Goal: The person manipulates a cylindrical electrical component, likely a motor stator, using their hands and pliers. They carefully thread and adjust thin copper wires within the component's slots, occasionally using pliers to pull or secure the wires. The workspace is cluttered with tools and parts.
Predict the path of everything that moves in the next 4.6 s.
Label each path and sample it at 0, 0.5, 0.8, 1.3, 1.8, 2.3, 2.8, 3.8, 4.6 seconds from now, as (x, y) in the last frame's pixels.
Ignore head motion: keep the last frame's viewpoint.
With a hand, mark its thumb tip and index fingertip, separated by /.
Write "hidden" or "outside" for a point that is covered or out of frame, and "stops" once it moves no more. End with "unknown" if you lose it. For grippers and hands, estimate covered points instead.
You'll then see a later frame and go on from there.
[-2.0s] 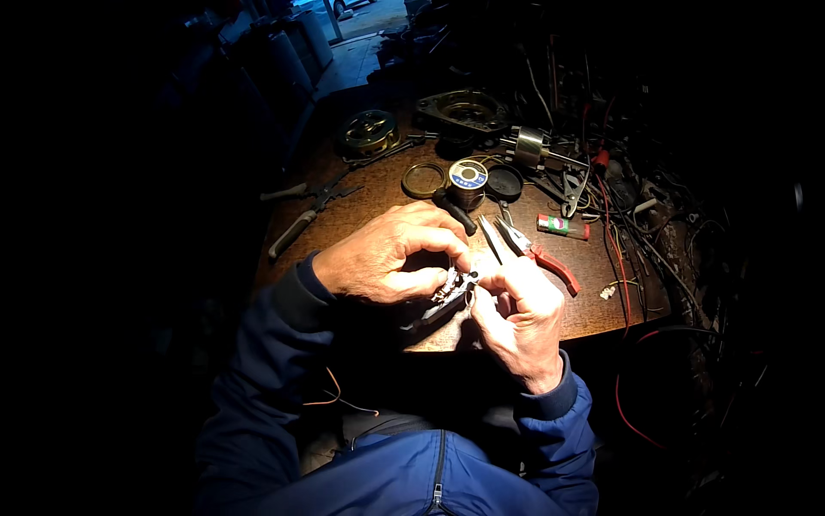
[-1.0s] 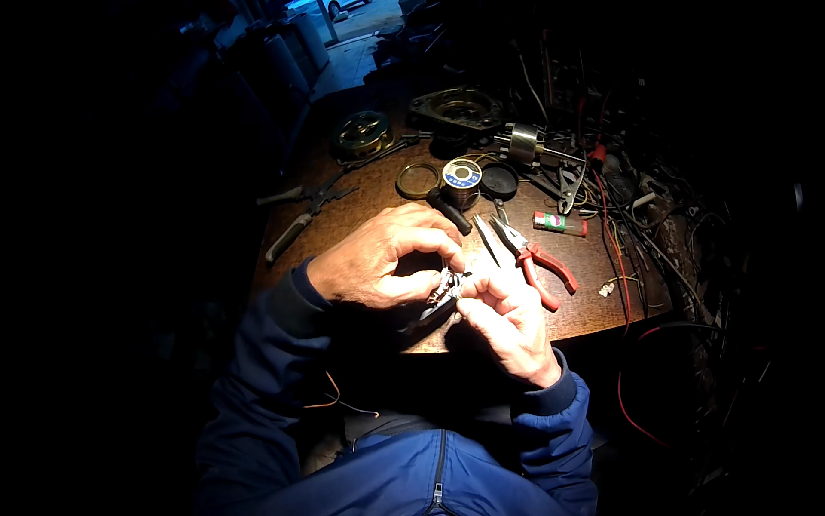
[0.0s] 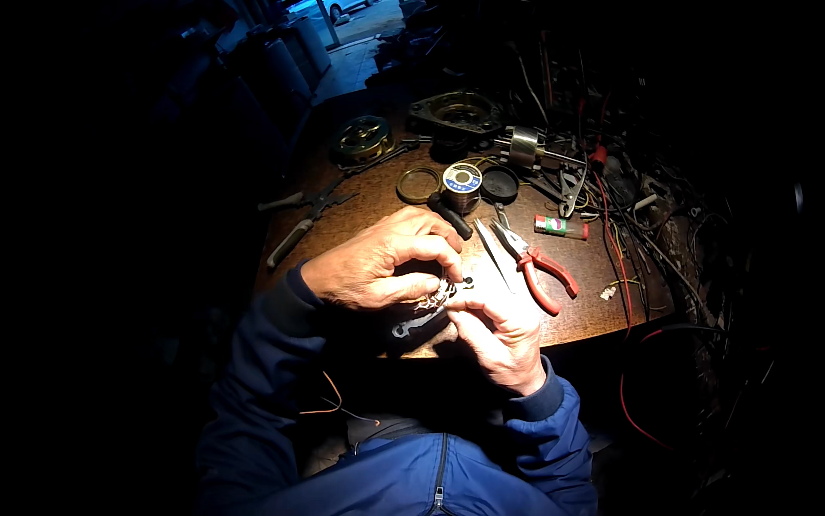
thin threading wire: (446, 301) (468, 295) (467, 296) (462, 292) (462, 292) (458, 289) (454, 286) hidden (454, 308)
right hand: (453, 315)/(446, 303) (486, 301)/(481, 285) (486, 294)/(491, 283) (458, 304)/(467, 283) (465, 295)/(470, 282) (452, 298)/(460, 279) (461, 287)/(458, 286) (458, 294)/(459, 279) (474, 294)/(482, 276)

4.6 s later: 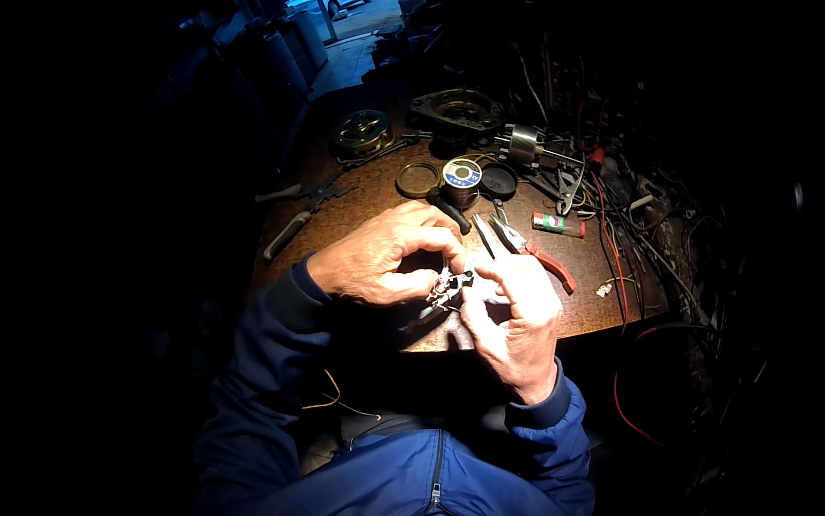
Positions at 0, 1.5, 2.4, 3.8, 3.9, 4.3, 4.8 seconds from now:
left hand: (431, 283)/(456, 268) (444, 294)/(451, 270) (439, 304)/(453, 271) stops
right hand: (474, 289)/(482, 270) (503, 293)/(512, 276) (444, 296)/(453, 296) (484, 278)/(480, 284) (477, 285)/(479, 282) (489, 268)/(470, 267) (500, 252)/(491, 300)

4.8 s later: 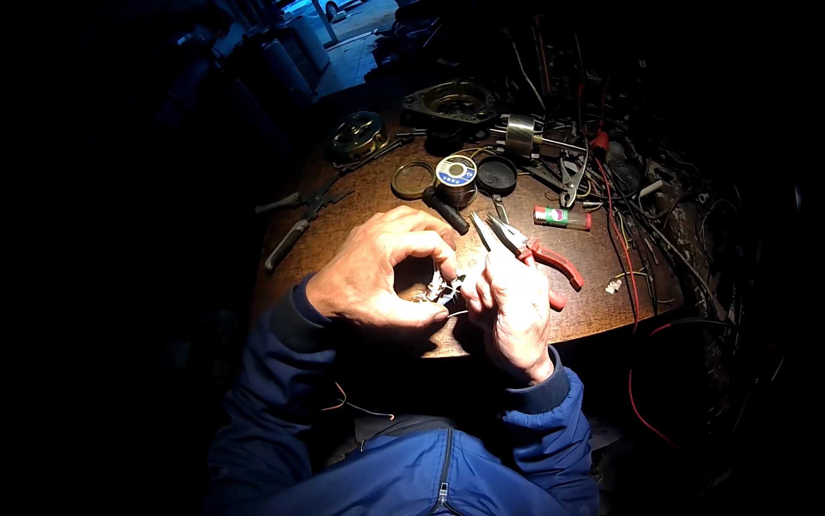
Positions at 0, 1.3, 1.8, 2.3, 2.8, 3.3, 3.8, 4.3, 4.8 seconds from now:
thin threading wire: (458, 311) hidden (425, 293) (427, 294) (430, 295) (426, 279) stops
left hand: (437, 313)/(444, 276) (442, 305)/(452, 274) (425, 319)/(439, 299) (424, 318)/(433, 302) (422, 287)/(423, 282) (419, 272)/(420, 269) stops
right hand: (494, 253)/(488, 304) (386, 347)/(418, 364) (370, 344)/(403, 360) (414, 341)/(419, 339) (473, 323)/(488, 281) (446, 309)/(454, 282) (424, 308)/(441, 308) (432, 308)/(444, 300) (440, 305)/(448, 301)

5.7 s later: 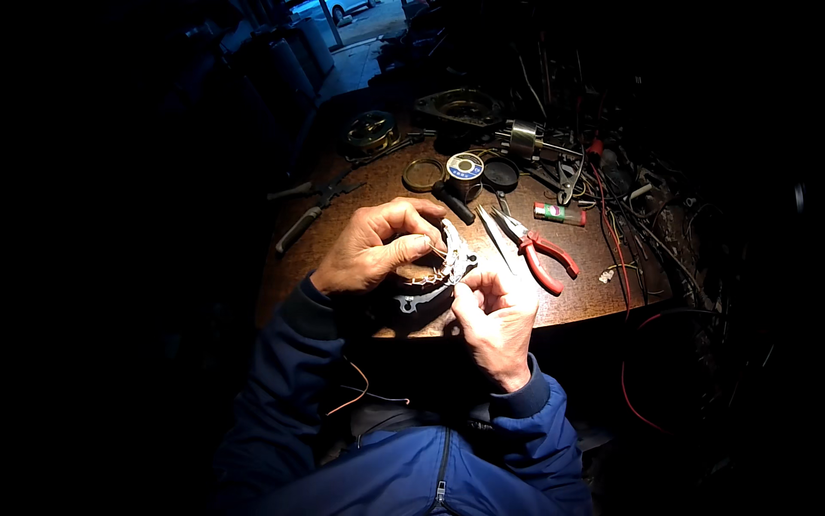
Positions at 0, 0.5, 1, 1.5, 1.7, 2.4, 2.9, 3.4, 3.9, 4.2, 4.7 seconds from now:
thin threading wire: (443, 261) (453, 269) (451, 275) (447, 268) (447, 267) (443, 263) (445, 259) (457, 261) (453, 260) (455, 263) (414, 256)
left hand: (431, 246)/(434, 249) (432, 240)/(434, 245) (433, 243)/(435, 249) (436, 248)/(437, 250) (435, 257)/(437, 255) (434, 284)/(430, 268) (435, 284)/(433, 267) (443, 273)/(440, 265) (434, 261)/(435, 255) (435, 268)/(437, 258) (360, 195)/(374, 196)
right hand: (453, 293)/(462, 285) (460, 287)/(466, 282) (466, 287)/(464, 285) (469, 281)/(479, 255) (457, 285)/(466, 244) (451, 282)/(453, 266) (458, 274)/(459, 262) (469, 267)/(469, 264) (470, 265)/(470, 259) (470, 260)/(470, 254) (477, 272)/(478, 271)

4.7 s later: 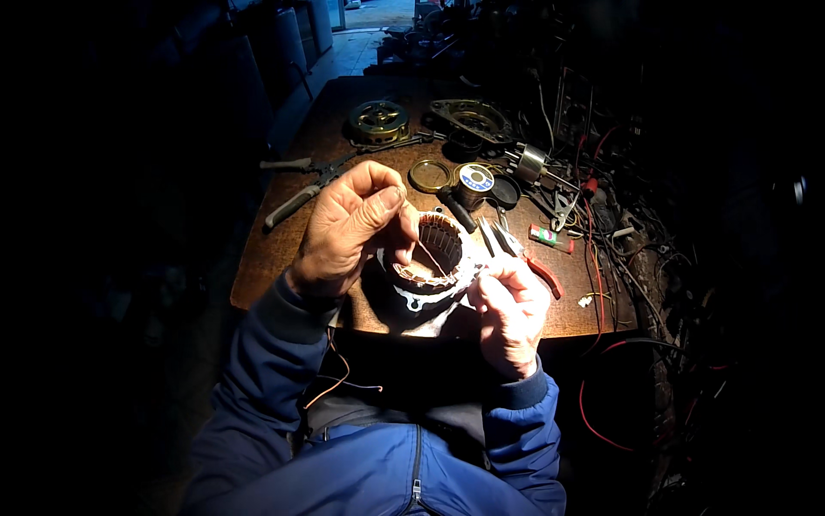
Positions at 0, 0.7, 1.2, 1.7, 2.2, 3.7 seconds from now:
thin threading wire: (429, 255) (474, 271) (481, 269) (480, 268) (489, 263) (462, 261)
left hand: (390, 185)/(401, 189) (443, 232)/(450, 229) (460, 269)/(465, 260) (464, 267)/(467, 258) (466, 274)/(470, 263) (450, 262)/(458, 252)
right hand: (483, 280)/(482, 278) (488, 285)/(485, 279) (493, 280)/(493, 274) (503, 271)/(498, 265) (501, 268)/(497, 259) (462, 273)/(464, 266)

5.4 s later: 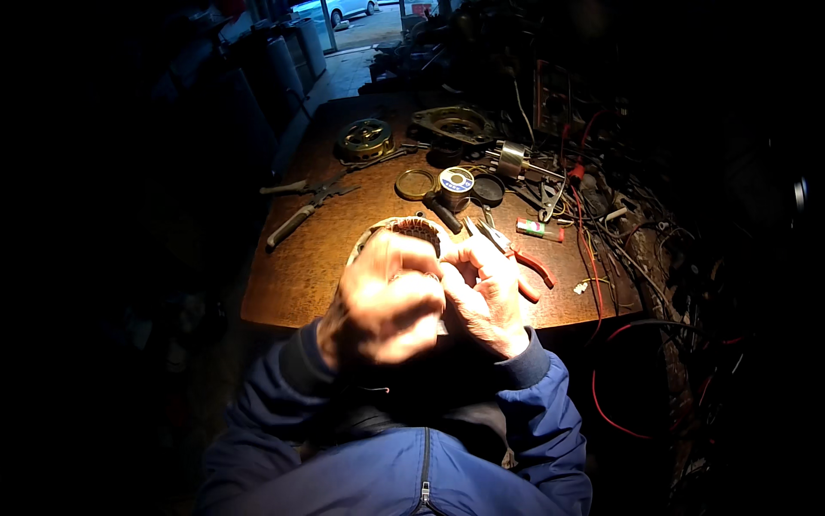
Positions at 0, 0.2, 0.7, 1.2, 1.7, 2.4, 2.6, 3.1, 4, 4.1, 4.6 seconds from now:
motor stator with copper windings: (407, 258) (408, 259) (407, 261) (418, 265) (418, 273) (416, 282) stops
thin threading wire: hidden (466, 370) hidden hidden hidden (452, 275) (462, 278) (454, 291) (455, 278) (453, 278) (441, 270)
left hand: (432, 308)/(434, 300) (477, 472)/(492, 461) (435, 304)/(455, 289) (431, 268)/(460, 250) (434, 279)/(456, 268) (439, 280)/(453, 269) stops
right hand: (442, 268)/(443, 265) (442, 267)/(444, 267) (443, 274)/(447, 268) (450, 281)/(449, 266) (459, 294)/(452, 275) (464, 280)/(461, 266) (474, 289)/(475, 273) (449, 308)/(459, 291) (467, 289)/(470, 288) (463, 290)/(467, 288) (445, 280)/(442, 287)

